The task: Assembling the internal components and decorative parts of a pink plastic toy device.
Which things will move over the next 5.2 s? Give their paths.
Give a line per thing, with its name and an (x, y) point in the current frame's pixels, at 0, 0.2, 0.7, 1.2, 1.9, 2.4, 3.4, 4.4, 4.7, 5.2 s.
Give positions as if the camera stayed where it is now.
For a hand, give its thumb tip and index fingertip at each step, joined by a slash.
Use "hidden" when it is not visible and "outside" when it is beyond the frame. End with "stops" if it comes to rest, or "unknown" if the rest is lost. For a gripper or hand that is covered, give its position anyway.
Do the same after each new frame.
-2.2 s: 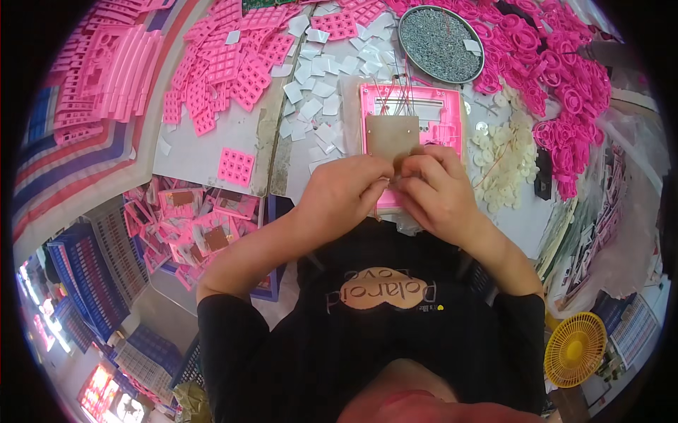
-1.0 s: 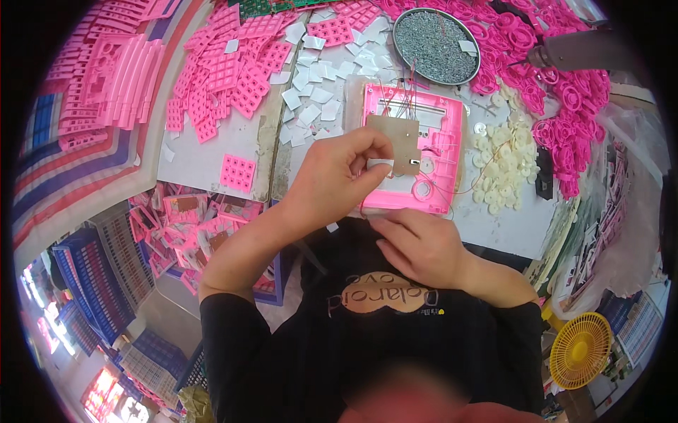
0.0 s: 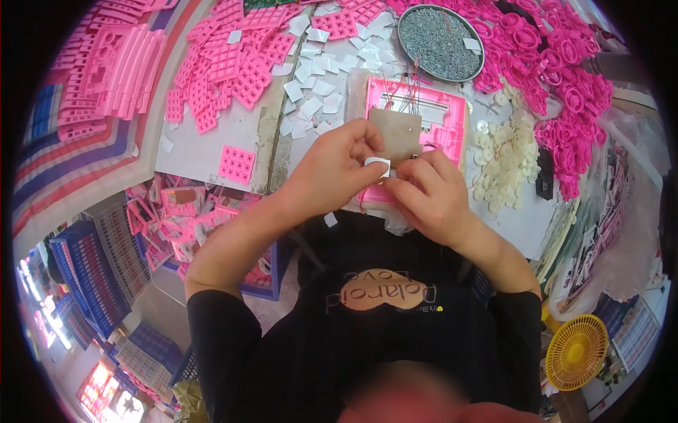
left hand: (378, 171)/(377, 152) (376, 177)/(383, 154) (377, 180)/(388, 156) (375, 176)/(383, 153) (380, 173)/(384, 154) (317, 132)/(305, 108) (373, 162)/(378, 159) (391, 209)/(396, 202) stops
right hand: (397, 192)/(393, 182) (398, 189)/(397, 180) (398, 191)/(402, 184) (405, 197)/(401, 186) (402, 202)/(391, 183) (400, 203)/(387, 180) (411, 208)/(400, 179) (437, 217)/(438, 205) (440, 209)/(442, 199) (445, 211)/(447, 205)

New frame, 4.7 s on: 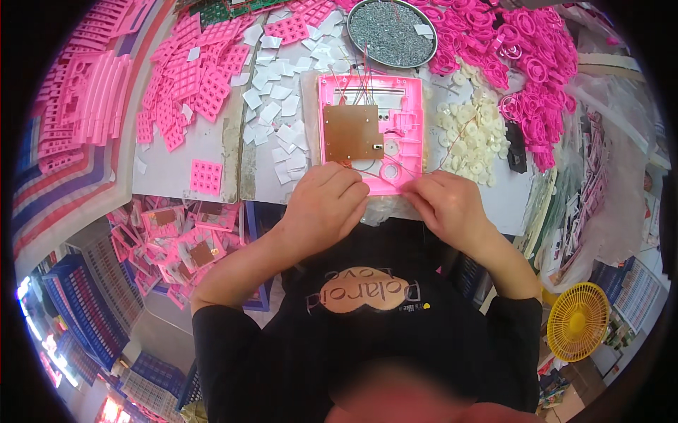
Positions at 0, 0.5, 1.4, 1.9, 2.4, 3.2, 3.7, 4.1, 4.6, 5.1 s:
left hand: (361, 200)/(365, 192) (363, 199)/(366, 193) (378, 214)/(400, 194) (382, 213)/(403, 193) (356, 96)/(348, 90) (336, 80)/(329, 69) (367, 107)/(367, 103) (372, 115)/(374, 113) (372, 105)/(370, 103) (377, 109)/(373, 105)
right hand: (409, 195)/(410, 185) (415, 197)/(416, 191) (419, 210)/(406, 184) (372, 100)/(382, 94) (374, 104)/(382, 102) (395, 77)/(381, 66) (392, 147)/(393, 141) (395, 143)/(398, 133) (403, 137)/(401, 126) (398, 127)/(394, 116)

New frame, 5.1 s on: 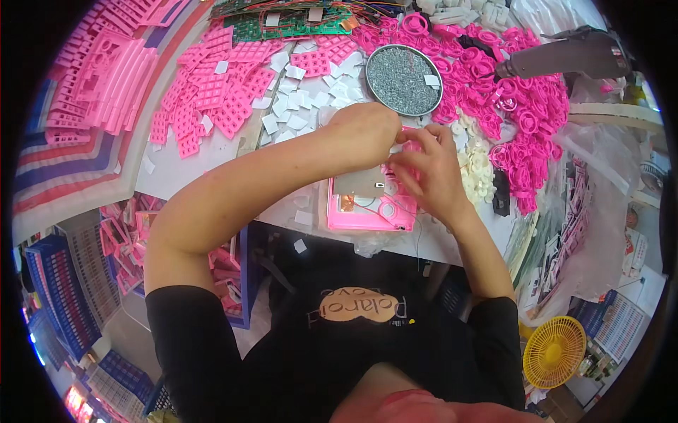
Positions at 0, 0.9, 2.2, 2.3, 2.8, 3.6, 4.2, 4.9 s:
left hand: (381, 150)/(378, 146) (376, 146)/(380, 141) (368, 121)/(363, 108) (371, 123)/(366, 116) (366, 143)/(369, 138) (354, 152)/(356, 147) (344, 145)/(342, 141) (348, 174)/(352, 165)
right hand: (398, 169)/(396, 159) (395, 178)/(388, 158) (413, 161)/(415, 149) (401, 130)/(403, 117) (391, 159)/(384, 128) (458, 22)/(451, 5) (398, 189)/(390, 157) (387, 194)/(371, 170)

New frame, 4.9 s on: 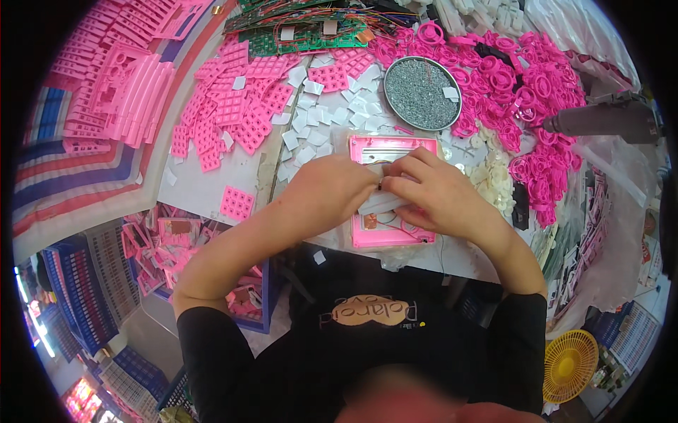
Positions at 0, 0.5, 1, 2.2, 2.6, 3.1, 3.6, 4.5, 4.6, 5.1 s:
white plastic holder: (380, 200) (378, 197) (384, 196) (403, 189) (403, 189) (391, 191) (385, 193) (392, 150) stops
gray electric screwdriver: (606, 121) (606, 121) (606, 121) (581, 167) (554, 227) (527, 214) (507, 240) (595, 37) stops
left hand: (368, 191)/(371, 181) (374, 179)/(365, 172) (379, 180)/(372, 174) (414, 152)/(410, 147) (399, 198)/(397, 189) (381, 210)/(379, 181) (381, 208)/(380, 183) (379, 195)/(372, 152) (381, 194)/(375, 153) (380, 189)/(375, 155)
right hand: (406, 210)/(390, 187) (402, 206)/(393, 185) (411, 206)/(400, 183) (542, 167)/(537, 116) (481, 245)/(489, 201) (439, 209)/(450, 172) (400, 217)/(414, 195) (409, 139)/(413, 135) (417, 129)/(426, 117) (413, 164)/(413, 145)

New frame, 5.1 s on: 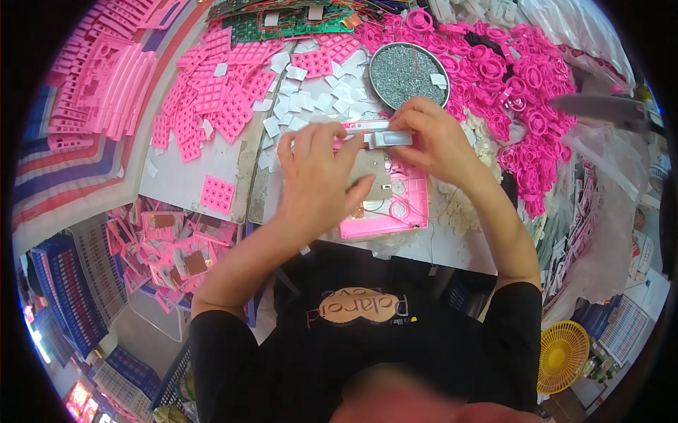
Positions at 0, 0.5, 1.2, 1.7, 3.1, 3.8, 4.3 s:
gray electric screwdriver: (604, 109) (604, 109) (562, 162) (559, 199) (625, 114) stops
pink toy casing shell: hidden hidden hidden hidden hidden (94, 66) (53, 117)
left hand: (365, 177)/(359, 142) (393, 75)/(392, 69) (384, 163)/(388, 155) (395, 174)/(395, 160) (274, 254)/(277, 222) (152, 46)/(115, 29) (116, 91)/(110, 88)
right hand: (398, 151)/(398, 131) (429, 125)/(422, 105) (509, 165)/(518, 112) (474, 188)/(491, 149) (413, 177)/(417, 171) (404, 176)/(403, 170) (438, 177)/(445, 159)

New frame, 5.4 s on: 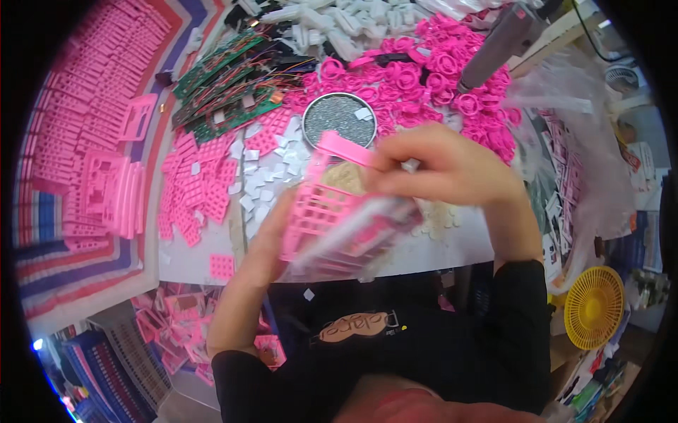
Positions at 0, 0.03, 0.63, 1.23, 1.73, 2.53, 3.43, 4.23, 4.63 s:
pink toy casing shell: (328, 196) (327, 201) (295, 209) (292, 212) (297, 218) (282, 205) (317, 192) (339, 215) (340, 216)
printed cartoon card: (358, 235) (352, 229) (293, 229) (282, 230) (294, 232) (282, 219) (321, 210) hidden hidden
left hand: (282, 213)/(295, 187) (299, 218)/(306, 189) (291, 257)/(245, 219) (301, 249)/(241, 223) (309, 247)/(251, 216) (222, 217)/(232, 201) (276, 229)/(270, 206) (349, 262)/(350, 231) (342, 251)/(347, 231)
right hand: (415, 193)/(410, 188) (373, 181)/(369, 174) (312, 230)/(310, 188) (304, 241)/(310, 194) (317, 246)/(307, 193) (335, 246)/(320, 214) (353, 211)/(341, 188) (402, 196)/(387, 169) (425, 169)/(417, 159)

